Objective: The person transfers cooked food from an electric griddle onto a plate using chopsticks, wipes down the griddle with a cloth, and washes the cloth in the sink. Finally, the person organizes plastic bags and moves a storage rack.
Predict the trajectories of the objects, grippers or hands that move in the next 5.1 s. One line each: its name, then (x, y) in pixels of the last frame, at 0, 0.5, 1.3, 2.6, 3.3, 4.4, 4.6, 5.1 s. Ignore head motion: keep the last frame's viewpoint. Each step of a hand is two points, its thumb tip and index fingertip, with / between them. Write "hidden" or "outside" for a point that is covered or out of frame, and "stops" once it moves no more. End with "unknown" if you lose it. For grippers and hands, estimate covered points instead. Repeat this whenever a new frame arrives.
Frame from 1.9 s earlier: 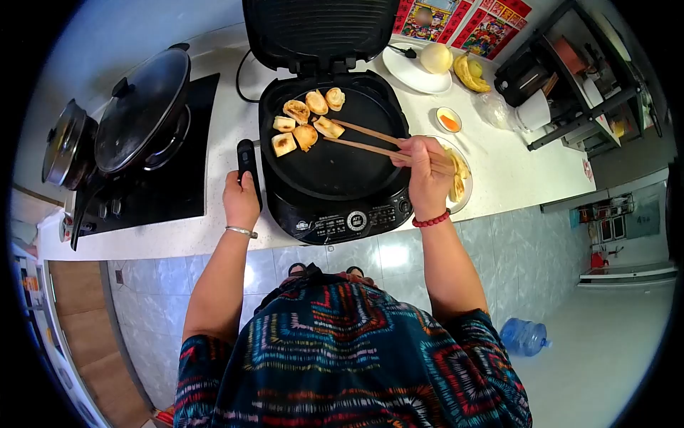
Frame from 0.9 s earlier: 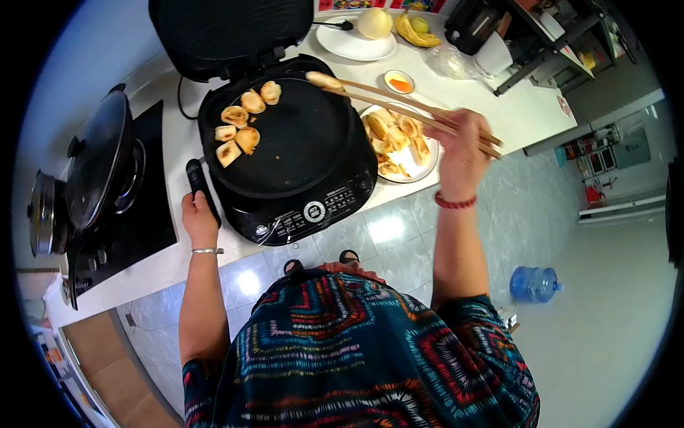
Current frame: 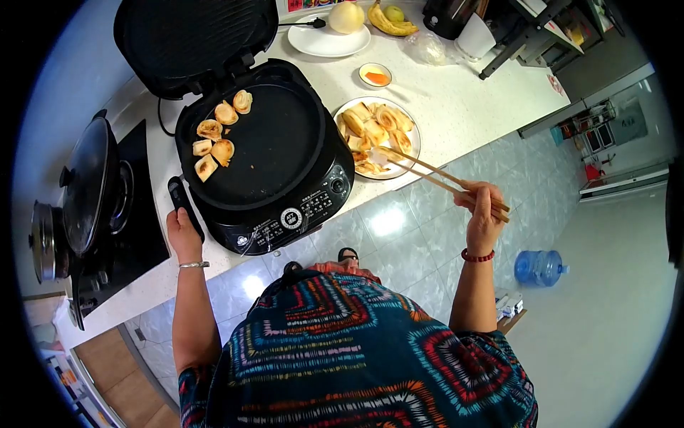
pair of wooden chopsticks: (440, 179) (372, 140) (280, 95) (357, 154) (464, 164) (264, 103) (256, 105) (285, 91)
golden fried food piece: (243, 102) (243, 102) (250, 104) (281, 141) (407, 134) hidden hidden hidden
right hand: (487, 187)/(474, 186) (445, 140)/(425, 143) (311, 69)/(305, 80) (412, 144)/(395, 149) (510, 172)/(497, 172) (285, 78)/(278, 88) (278, 78)/(271, 91) (328, 66)/(315, 78)

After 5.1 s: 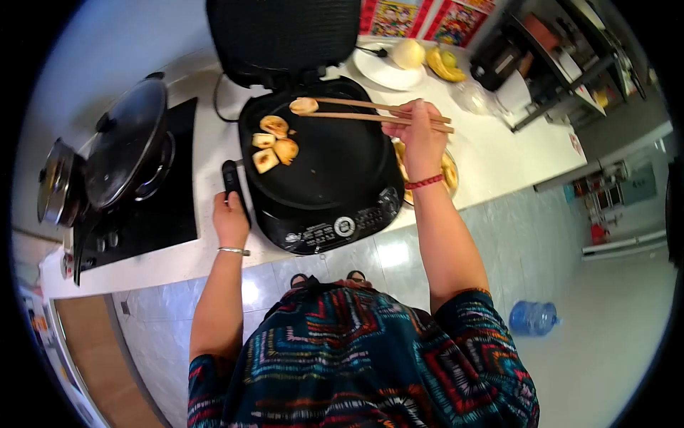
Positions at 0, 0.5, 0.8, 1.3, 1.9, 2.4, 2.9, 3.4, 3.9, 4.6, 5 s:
pair of wooden chopsticks: (377, 112) (485, 206) (485, 212) (366, 135) (332, 120) (457, 146) (480, 179) (475, 156) (482, 166) (446, 152) (334, 163)
golden fried food piece: (303, 106) (439, 156) (439, 154) hidden hidden hidden hidden hidden hidden hidden hidden
golden fried food piece: (275, 126) (275, 126) (275, 126) (275, 126) (277, 129) (386, 112) (433, 134) (431, 135) (424, 139) hidden hidden
right hand: (420, 102)/(404, 109) (523, 218)/(511, 216) (522, 221)/(509, 219) (414, 127)/(399, 130) (363, 99)/(351, 108) (514, 165)/(500, 161) (518, 186)/(506, 186) (507, 159)/(494, 160) (517, 165)/(505, 169) (507, 155)/(488, 156) (364, 151)/(353, 159)

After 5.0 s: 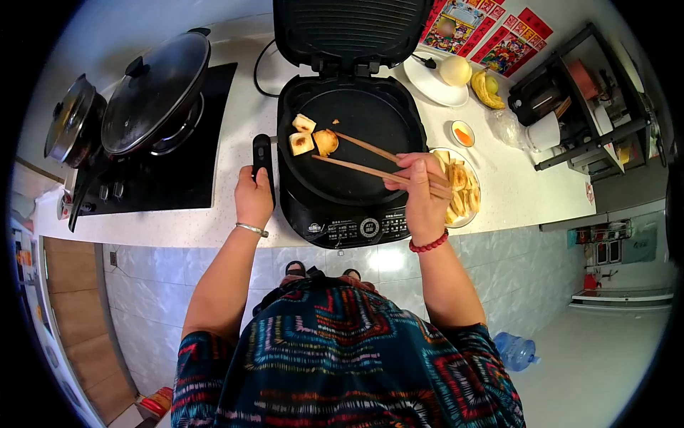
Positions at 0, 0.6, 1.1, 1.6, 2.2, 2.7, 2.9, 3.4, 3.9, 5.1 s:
pair of wooden chopsticks: (385, 165) (424, 177) (511, 222) (509, 233) (371, 129) (387, 133) (392, 137) (375, 136) (371, 124) (496, 231)
golden fried food piece: (325, 141) (339, 146) (466, 174) (468, 202) hidden hidden hidden hidden hidden hidden
small square fried food piece: (303, 123) (303, 123) (303, 123) (303, 123) (303, 123) (308, 126) (307, 128) (305, 127) (303, 119) (448, 185)
right hand: (419, 161)/(404, 165) (452, 177)/(439, 177) (549, 249)/(534, 241) (541, 257)/(528, 249) (402, 117)/(386, 122) (408, 121)/(396, 129) (423, 127)/(409, 134) (405, 121)/(390, 128) (395, 110)/(384, 116) (525, 251)/(514, 247)

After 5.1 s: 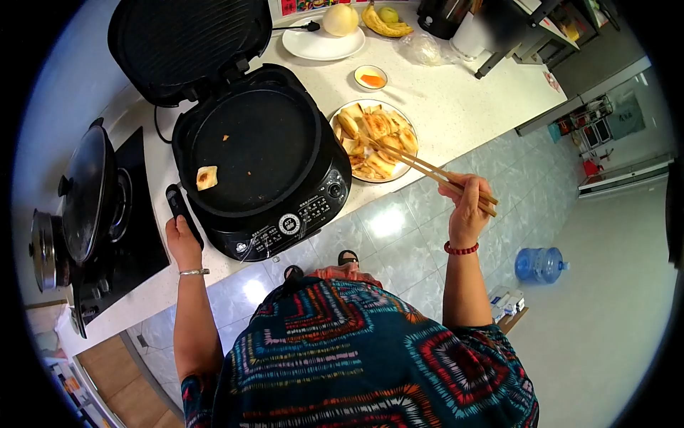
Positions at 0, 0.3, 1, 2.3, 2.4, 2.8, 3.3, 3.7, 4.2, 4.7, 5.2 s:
pair of wooden chopsticks: (427, 169) (432, 176) (241, 165) (425, 154) (418, 145) (264, 125) (259, 124) (287, 121) (450, 155) (326, 168) (500, 164)
right hand: (476, 178)/(460, 178) (470, 177)/(456, 177) (270, 140)/(258, 149) (472, 158)/(454, 156) (474, 148)/(453, 144) (297, 97)/(292, 102) (286, 94)/(281, 103) (330, 97)/(322, 103) (497, 165)/(487, 163) (380, 150)/(367, 156) (521, 163)/(513, 154)

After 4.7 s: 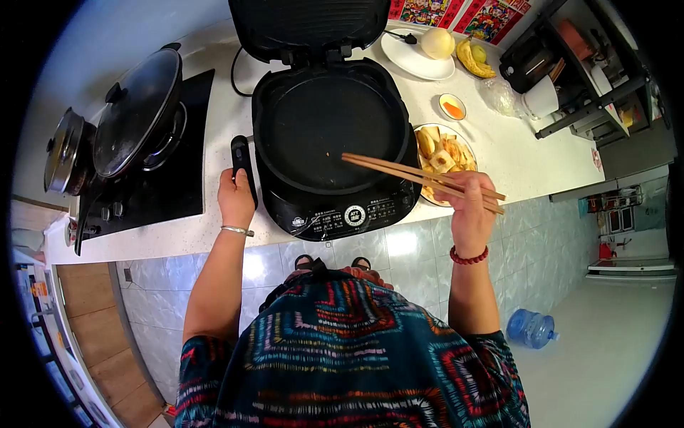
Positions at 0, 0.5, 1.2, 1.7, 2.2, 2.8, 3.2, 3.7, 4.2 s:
pair of wooden chopsticks: (422, 178) (577, 221) (488, 231) (509, 236) (528, 237) (568, 198) (541, 177) stops
white plate of fried food: (442, 162) (442, 162) (437, 166) (468, 179) (515, 181) (525, 163) stops
square fried food piece: (441, 160) (441, 160) (442, 162) (470, 174) (516, 175) (528, 160) stops
left hand: (241, 170)/(238, 171) (238, 170)/(234, 170) (206, 209)/(208, 210) (204, 207)/(207, 208) (201, 203)/(205, 204) (205, 200)/(207, 202) (211, 196)/(214, 198) (213, 201)/(216, 204) (214, 204)/(218, 206)
right hand: (475, 180)/(459, 180) (567, 226)/(563, 217) (470, 190)/(469, 190) (496, 204)/(495, 202) (528, 212)/(526, 209) (569, 220)/(564, 216) (533, 210)/(530, 203) (528, 202)/(524, 198) (527, 207)/(522, 204)

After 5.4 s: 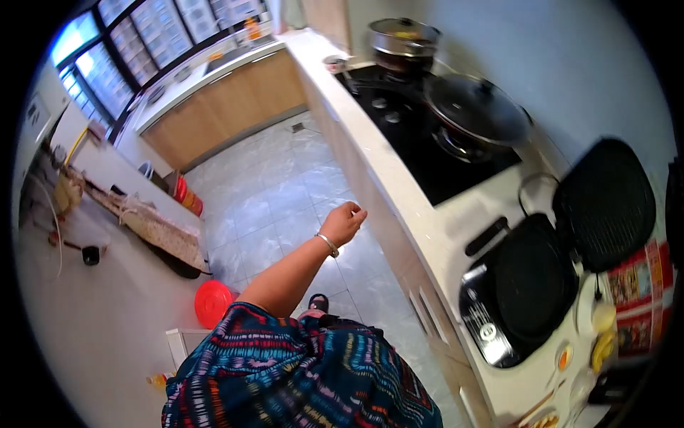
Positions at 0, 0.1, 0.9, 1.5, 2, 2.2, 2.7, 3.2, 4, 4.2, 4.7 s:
orange cloth: (216, 57) (216, 57) (216, 57) (216, 57) (216, 57) (216, 57) (216, 57) (217, 60) (232, 70) (232, 83) (248, 102)
left hand: (363, 213)/(357, 213) (332, 204)/(329, 205) (238, 164)/(240, 167) (182, 184)/(184, 187) (203, 87)/(202, 90) (200, 80)/(199, 83) (210, 58)/(207, 56) (217, 60)/(219, 58) (236, 68)/(237, 68) (236, 79)/(239, 78) (250, 96)/(253, 100)
right hand: (524, 424)/(525, 424) (519, 415)/(519, 414) (340, 188)/(340, 191) (253, 97)/(252, 99) (254, 70)/(254, 70) (248, 60)/(247, 60) (266, 67)/(266, 67) (230, 114)/(233, 115) (229, 73)/(238, 65) (230, 85)/(236, 85) (240, 101)/(247, 105)

